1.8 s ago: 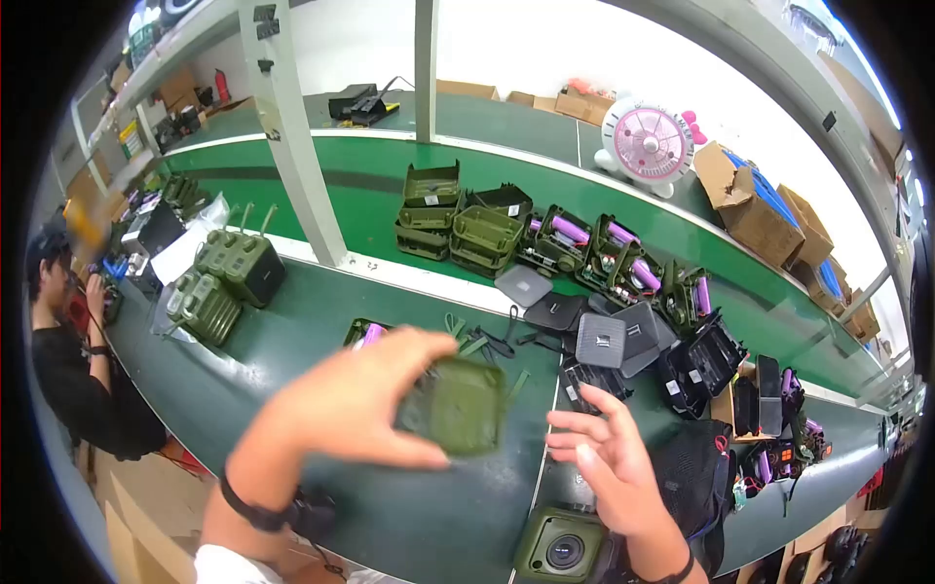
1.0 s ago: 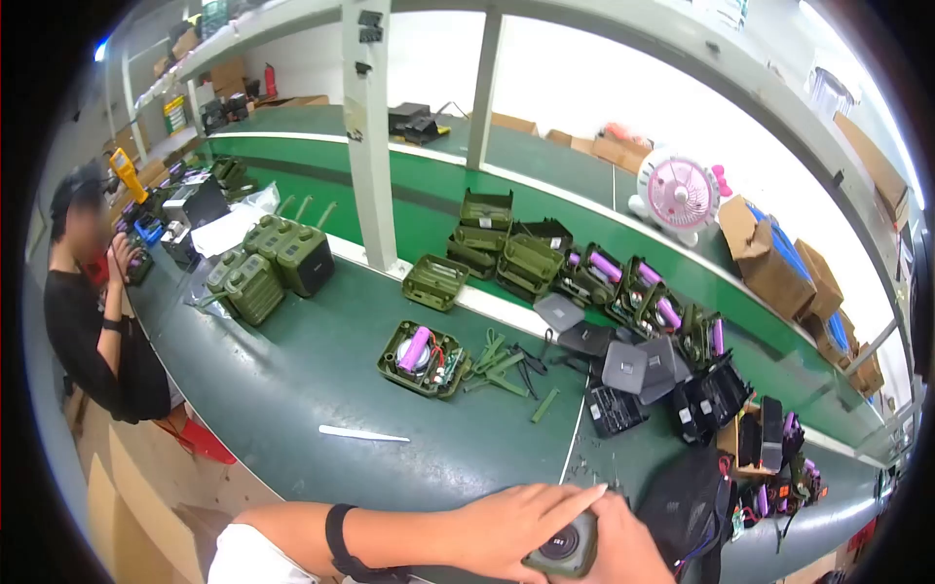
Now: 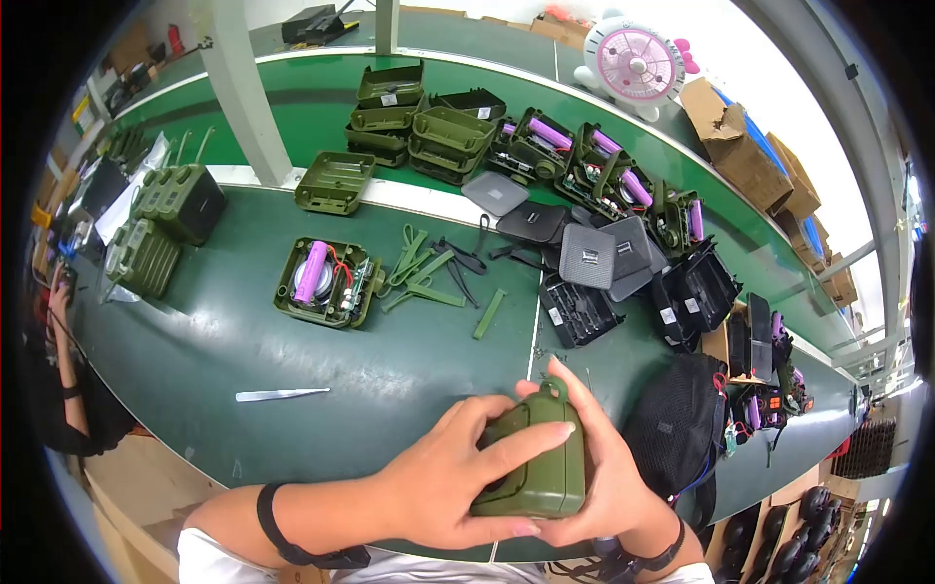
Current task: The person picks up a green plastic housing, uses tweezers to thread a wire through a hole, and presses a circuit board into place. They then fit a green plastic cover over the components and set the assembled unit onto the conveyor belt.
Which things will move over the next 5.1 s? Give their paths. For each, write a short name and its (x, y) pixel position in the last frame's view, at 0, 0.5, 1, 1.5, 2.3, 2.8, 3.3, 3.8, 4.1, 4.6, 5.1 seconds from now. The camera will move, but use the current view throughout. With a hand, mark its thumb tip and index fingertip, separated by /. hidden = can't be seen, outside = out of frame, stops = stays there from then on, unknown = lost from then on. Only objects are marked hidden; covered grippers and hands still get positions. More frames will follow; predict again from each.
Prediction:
green speaker housing with purple battery: (508, 460) (450, 386) (499, 438) (489, 462) (427, 459) (447, 521) (513, 546) (459, 497) (461, 489) stops
green plastic cover: (558, 456) (608, 469) (402, 141) (320, 156) (320, 156) (320, 156) (320, 156) (320, 156) (320, 156) hidden hidden
metal tweezers: (280, 394) (280, 394) (280, 394) (280, 394) (280, 394) (280, 394) (280, 394) (291, 405) (297, 411) (247, 476) (298, 478)
left hand: (526, 534)/(556, 423) (355, 325)/(470, 305) (468, 405)/(521, 400) (495, 443)/(518, 439) (440, 409)/(446, 415) (433, 436)/(419, 432) (407, 482)/(404, 422) (337, 410)/(346, 377) (269, 417)/(268, 407) (270, 475)/(231, 417) (341, 467)/(333, 462)
right hand: (527, 528)/(554, 364) (628, 542)/(602, 365) (355, 139)/(383, 103) (424, 157)/(442, 138) (516, 319)/(531, 306) (484, 516)/(470, 495) (560, 524)/(535, 511) (496, 476)/(492, 471) (501, 508)/(507, 429) (501, 531)/(477, 447) (506, 522)/(485, 449)

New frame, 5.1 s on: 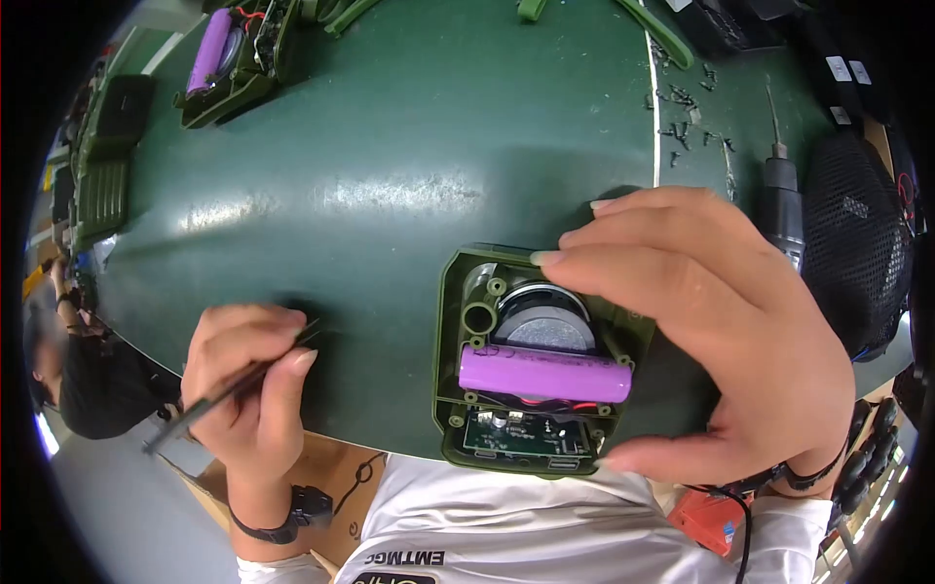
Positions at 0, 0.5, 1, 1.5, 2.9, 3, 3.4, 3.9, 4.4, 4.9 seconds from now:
metal tweezers: (231, 387) (303, 489) (328, 512) (335, 517) (328, 512) (328, 517) (315, 502) (326, 498) (333, 515) (311, 483)
left hand: (301, 343)/(282, 339) (434, 455)/(373, 444) (463, 459)/(397, 447) (455, 458)/(403, 451) (467, 460)/(409, 448) (470, 458)/(412, 450) (463, 455)/(394, 445) (474, 452)/(415, 440) (475, 447)/(412, 443) (477, 459)/(418, 439)
right hand: (621, 421)/(583, 262) (598, 435)/(571, 264) (606, 421)/(564, 265) (608, 416)/(563, 263) (619, 405)/(561, 254) (616, 407)/(561, 254) (613, 409)/(556, 254) (612, 408)/(567, 250) (610, 408)/(563, 252) (634, 409)/(569, 272)

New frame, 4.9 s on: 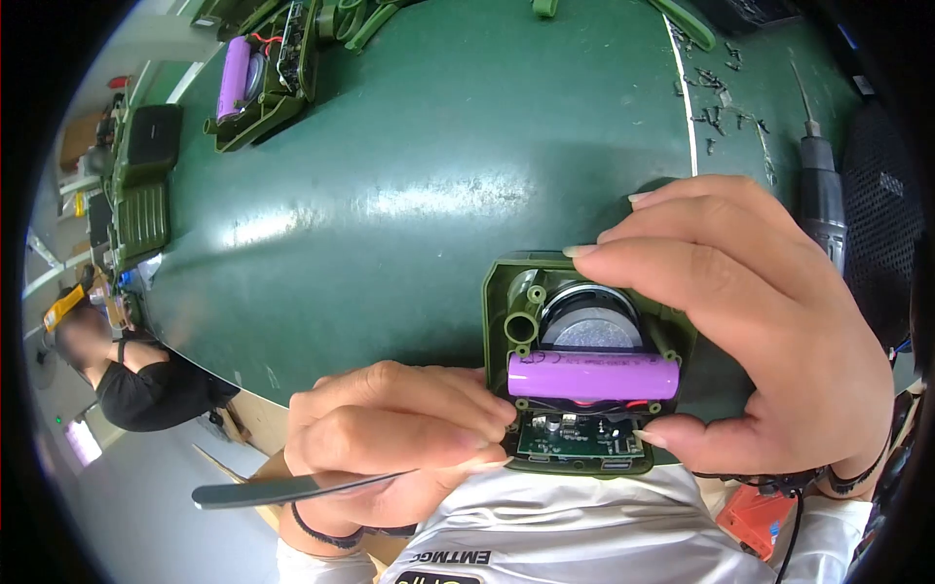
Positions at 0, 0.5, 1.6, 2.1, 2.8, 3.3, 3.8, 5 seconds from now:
green speaker housing with purple battery: (587, 365) (591, 366) (595, 367) (616, 367) (633, 366) (639, 377) (626, 376) (627, 360)
metal tweezers: (358, 482) (377, 518) (287, 392) (407, 374) (583, 417) (624, 467) (586, 441) hidden
left hand: (523, 459)/(464, 439) (533, 453)/(467, 442) (347, 319)/(348, 314) (653, 311)/(614, 242) (681, 330)/(701, 285) (686, 326)/(710, 323) (678, 329)/(696, 298) (620, 473)/(643, 493)
right hand: (681, 406)/(609, 269) (675, 409)/(606, 258) (694, 291)/(691, 226) (711, 338)/(692, 246) (705, 336)/(708, 264) (700, 325)/(715, 267) (691, 320)/(710, 276) (698, 292)/(735, 274)

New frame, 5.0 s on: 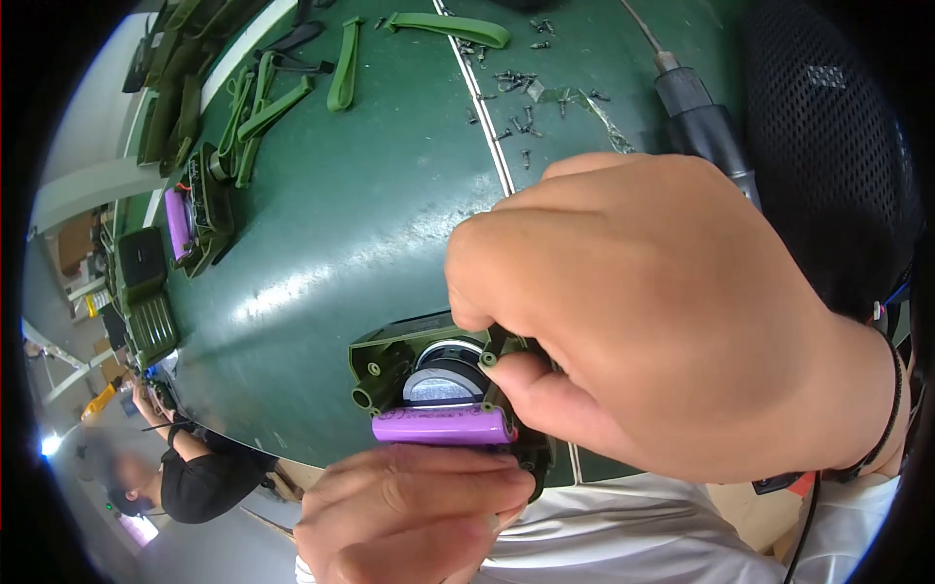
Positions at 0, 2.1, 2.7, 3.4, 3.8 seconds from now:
left hand: (505, 502)/(455, 527) (510, 492)/(442, 534) (513, 491)/(452, 533) (520, 491)/(458, 532) (521, 495)/(448, 535)
right hand: (516, 334)/(509, 321) (541, 338)/(529, 312) (540, 338)/(528, 311) (543, 342)/(531, 313) (537, 345)/(532, 318)

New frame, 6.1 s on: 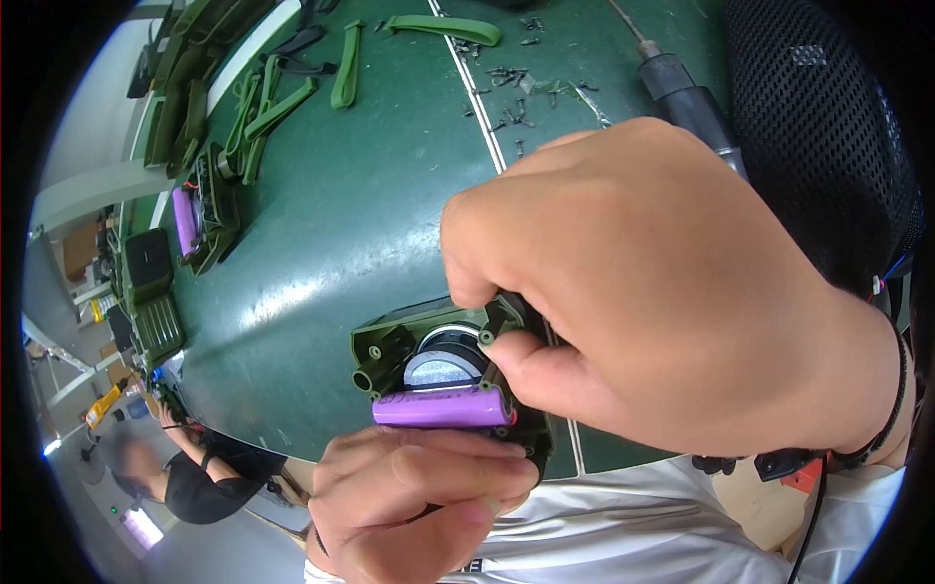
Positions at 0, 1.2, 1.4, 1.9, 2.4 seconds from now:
metal tweezers: (431, 510) (433, 538) (439, 541) (439, 543) hidden
left hand: (527, 472)/(450, 510) (476, 477)/(432, 491) (484, 469)/(438, 491) (488, 470)/(428, 492) (509, 500)/(516, 500)

